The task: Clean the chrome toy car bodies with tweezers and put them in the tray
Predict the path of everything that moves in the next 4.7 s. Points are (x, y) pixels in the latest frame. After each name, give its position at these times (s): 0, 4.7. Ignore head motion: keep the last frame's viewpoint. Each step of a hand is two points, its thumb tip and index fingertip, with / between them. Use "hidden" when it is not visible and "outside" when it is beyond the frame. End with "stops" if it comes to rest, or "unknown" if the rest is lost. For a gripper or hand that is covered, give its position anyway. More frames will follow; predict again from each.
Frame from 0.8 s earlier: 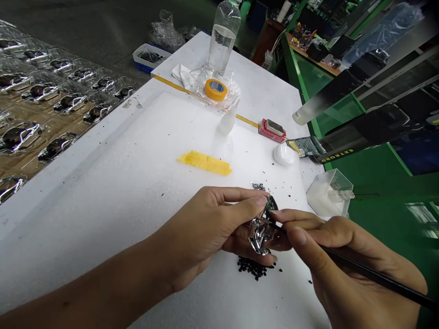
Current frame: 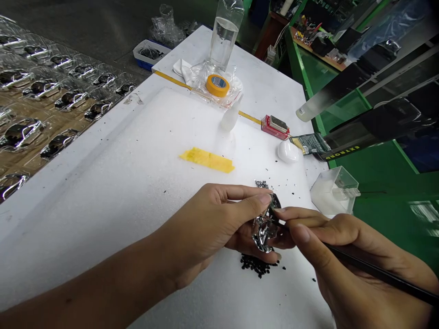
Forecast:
chrome toy car body: (265, 225) (290, 240)
black tweezers: (360, 265) (332, 288)
left hand: (283, 194)/(294, 210) (281, 231)/(300, 184)
right hand: (291, 228)/(301, 247) (279, 244)/(276, 224)

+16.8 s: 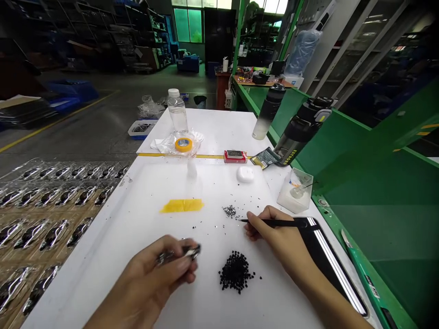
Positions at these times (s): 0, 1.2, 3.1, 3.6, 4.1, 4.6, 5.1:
chrome toy car body: (180, 255) (212, 237) (209, 239) (241, 269) (235, 264) (229, 259) (222, 253)
black tweezers: (272, 222) (236, 254) (269, 223) (185, 200) (183, 200) (181, 201) (221, 218)
left hand: (202, 247)/(187, 255) (226, 229)/(229, 231) (226, 240)/(225, 227) (247, 277)/(252, 267) (270, 283)/(271, 280) (261, 289)/(271, 290) (216, 226)/(231, 228)
right hand: (247, 211)/(257, 227) (234, 269)/(227, 260) (260, 218)/(268, 229) (162, 206)/(174, 212) (161, 207)/(175, 212) (161, 209)/(173, 213) (211, 211)/(227, 225)

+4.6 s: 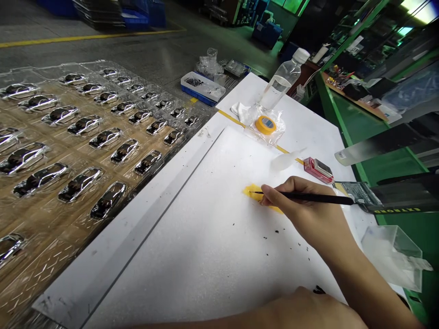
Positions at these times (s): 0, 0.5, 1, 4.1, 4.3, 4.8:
chrome toy car body: (346, 302) (349, 294) (365, 293) (331, 280) (331, 280) (327, 277)
black tweezers: (304, 196) outside outside hidden hidden outside
left hand: outside (352, 258)/(364, 269) (381, 255)/(395, 303) (333, 252)/(325, 245) (330, 251)/(321, 243) (327, 248)/(322, 243)
right hand: (260, 188)/(269, 200) outside (424, 317)/outside outside outside unknown

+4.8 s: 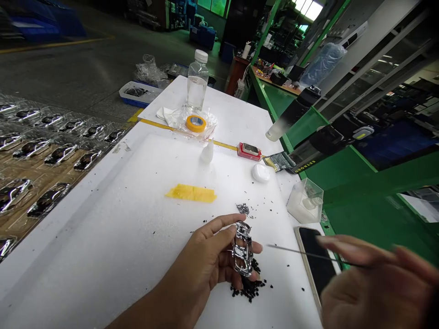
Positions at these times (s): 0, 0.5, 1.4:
black tweezers: (387, 251) (402, 230) (330, 298)
thin metal rod: (384, 244) outside hidden
left hand: (237, 224)/(243, 219) (248, 231)/(239, 214) (243, 222)/(252, 219)

